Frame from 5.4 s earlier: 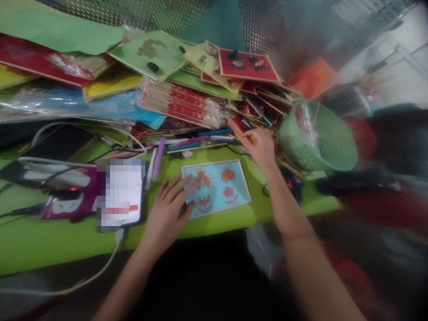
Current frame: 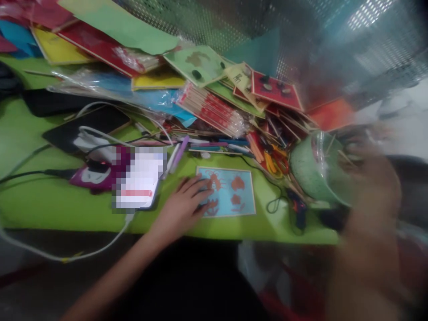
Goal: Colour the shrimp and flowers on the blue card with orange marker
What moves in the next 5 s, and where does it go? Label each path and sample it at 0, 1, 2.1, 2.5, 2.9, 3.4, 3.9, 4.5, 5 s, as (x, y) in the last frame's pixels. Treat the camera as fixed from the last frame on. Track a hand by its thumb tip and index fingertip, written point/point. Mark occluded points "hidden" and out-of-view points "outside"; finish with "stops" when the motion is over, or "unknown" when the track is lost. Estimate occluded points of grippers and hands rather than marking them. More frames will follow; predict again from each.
left hand: (208, 202)/(213, 193) (209, 203)/(214, 194) (223, 191)/(231, 183) (235, 164)/(237, 151) (242, 165)/(241, 158) stops
right hand: (345, 132)/(333, 142) (237, 144)/(238, 144) (237, 167)/(236, 167) (239, 163)/(240, 165) (240, 161)/(242, 164) (240, 165)/(239, 166) (239, 166)/(238, 172) (239, 167)/(238, 173) (243, 164)/(240, 170)

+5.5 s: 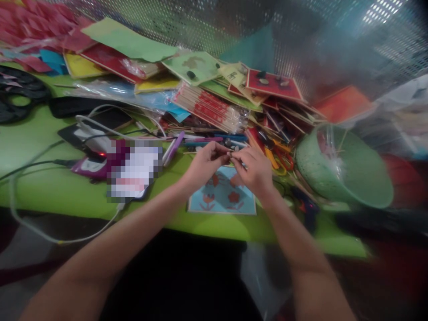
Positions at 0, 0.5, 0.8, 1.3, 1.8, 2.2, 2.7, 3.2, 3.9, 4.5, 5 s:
left hand: (232, 156)/(227, 154) (235, 158)/(228, 154) (234, 159)/(229, 155) (235, 158)/(232, 156) (233, 152)/(229, 150) (236, 157)/(232, 153) (238, 163)/(234, 160) (221, 155)/(223, 155) (232, 156)/(234, 155) (235, 159)/(236, 154) (235, 161)/(235, 157)
right hand: (231, 158)/(229, 159) (233, 158)/(231, 162) (234, 158)/(233, 164) (240, 158)/(240, 161) (268, 164)/(265, 167) (250, 198)/(251, 198) (234, 159)/(244, 171) (248, 154)/(246, 153) (236, 158)/(233, 157) (234, 156)/(244, 167) (236, 159)/(242, 165)

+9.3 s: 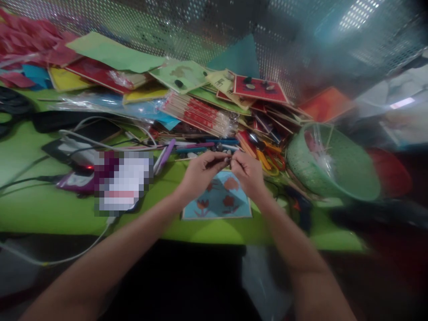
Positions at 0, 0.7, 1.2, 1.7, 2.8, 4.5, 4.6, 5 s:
left hand: (229, 163)/(230, 157) (228, 163)/(228, 156) (228, 161)/(226, 155) (225, 158)/(224, 153) (227, 161)/(223, 157) (199, 165)/(205, 163) (202, 159)/(208, 158) (213, 151)/(216, 156)

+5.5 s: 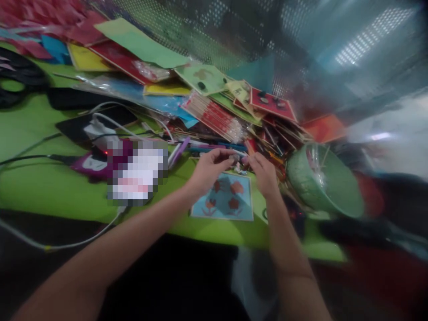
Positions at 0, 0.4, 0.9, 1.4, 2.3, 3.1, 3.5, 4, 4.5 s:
right hand: (249, 157)/(246, 168) (239, 163)/(243, 174) (240, 163)/(243, 173) (240, 163)/(243, 173) (249, 160)/(246, 168) (238, 163)/(236, 159) (237, 164)/(235, 161) (236, 165)/(234, 163) (239, 163)/(238, 159)

